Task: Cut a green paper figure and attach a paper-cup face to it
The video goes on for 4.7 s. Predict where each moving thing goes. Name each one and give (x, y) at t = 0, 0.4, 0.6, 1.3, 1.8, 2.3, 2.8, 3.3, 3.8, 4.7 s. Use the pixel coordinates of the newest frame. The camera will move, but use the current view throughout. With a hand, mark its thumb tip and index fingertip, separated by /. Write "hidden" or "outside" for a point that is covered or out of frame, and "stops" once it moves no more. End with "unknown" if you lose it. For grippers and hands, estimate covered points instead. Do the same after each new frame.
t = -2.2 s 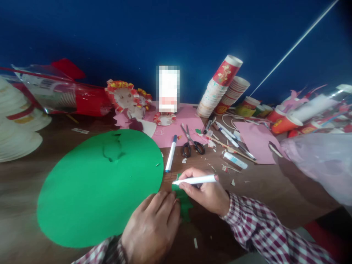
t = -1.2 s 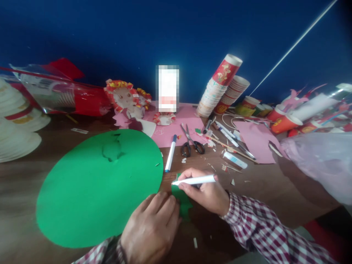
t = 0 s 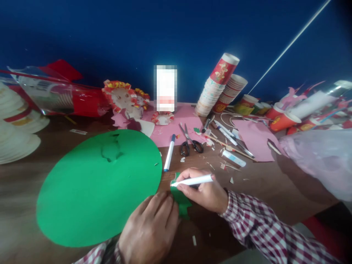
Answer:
right hand: (179, 185)/(178, 183) (180, 186)/(178, 183) (179, 188)/(178, 185) (179, 189)/(178, 186) (179, 189)/(178, 186) (179, 189)/(178, 185) (179, 191)/(178, 188) (179, 192)/(178, 189) (179, 195)/(179, 194) (179, 195)/(179, 193)

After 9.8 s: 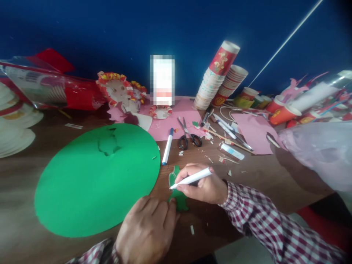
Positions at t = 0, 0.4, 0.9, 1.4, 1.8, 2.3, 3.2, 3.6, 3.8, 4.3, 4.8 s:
white marker with pinkish-brown end: (192, 178) (192, 180) (192, 178) (192, 180) (193, 177) (193, 178) (204, 164) (197, 179) (195, 182) stops
small green paper figure: (178, 191) (177, 192) (177, 191) (177, 191) (177, 191) (177, 191) (176, 179) stops
left hand: (177, 214)/(176, 202) (176, 215)/(175, 204) (176, 215)/(175, 204) (176, 213)/(176, 203) (176, 213)/(175, 204) (176, 214)/(175, 204) (185, 221)/(184, 197) (186, 227)/(179, 206) (185, 226)/(178, 208) (188, 226)/(178, 207) (189, 226)/(178, 205)
right hand: (178, 187)/(178, 185) (178, 188)/(178, 187) (178, 187)/(177, 186) (178, 188)/(178, 187) (181, 185)/(180, 186) (181, 187)/(181, 187) (188, 166)/(188, 163) (182, 182)/(184, 183) (181, 186)/(182, 186) stops

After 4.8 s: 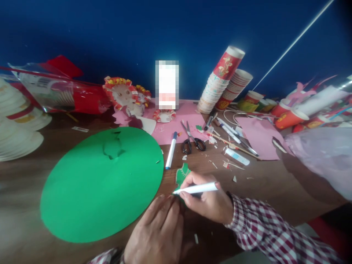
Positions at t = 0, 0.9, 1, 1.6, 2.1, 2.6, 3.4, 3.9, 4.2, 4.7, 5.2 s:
white marker with pinkish-brown end: (197, 188) (205, 186) (203, 191) (199, 191) (199, 189) (199, 189) (207, 178) (202, 183) (204, 180) (201, 184) (198, 187)
right hand: (183, 193)/(184, 192) (189, 188)/(187, 187) (187, 191)/(185, 191) (184, 193)/(183, 193) (184, 191)/(183, 191) (185, 191)/(184, 191) (191, 182)/(192, 184) (188, 186)/(188, 186) (190, 184)/(190, 185) (186, 188)/(185, 188) (184, 191)/(182, 191)

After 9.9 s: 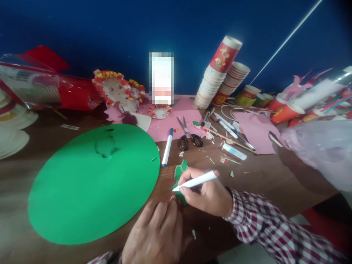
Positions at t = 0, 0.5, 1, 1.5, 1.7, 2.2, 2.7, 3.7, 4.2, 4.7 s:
white marker with pinkish-brown end: (196, 181) (196, 182) (197, 182) (198, 182) (199, 180) (199, 180) (198, 180) (218, 154) (220, 152) (220, 157)
small green paper figure: (179, 183) (178, 184) (179, 184) (179, 184) (179, 184) (179, 184) (179, 184) (184, 185) (184, 185) (181, 175)
left hand: (189, 228)/(180, 207) (188, 229)/(181, 208) (188, 225)/(181, 206) (188, 228)/(180, 204) (188, 228)/(180, 204) (187, 228)/(180, 205) (189, 228)/(181, 203) (191, 233)/(183, 211) (177, 189)/(184, 179) (177, 180)/(182, 176)
right hand: (182, 189)/(182, 189) (182, 189)/(182, 189) (185, 189)/(184, 190) (186, 189)/(185, 190) (187, 189)/(186, 189) (187, 189)/(186, 189) (187, 190)/(186, 190) (204, 154)/(203, 160) (209, 155)/(206, 150) (207, 162)/(206, 165)

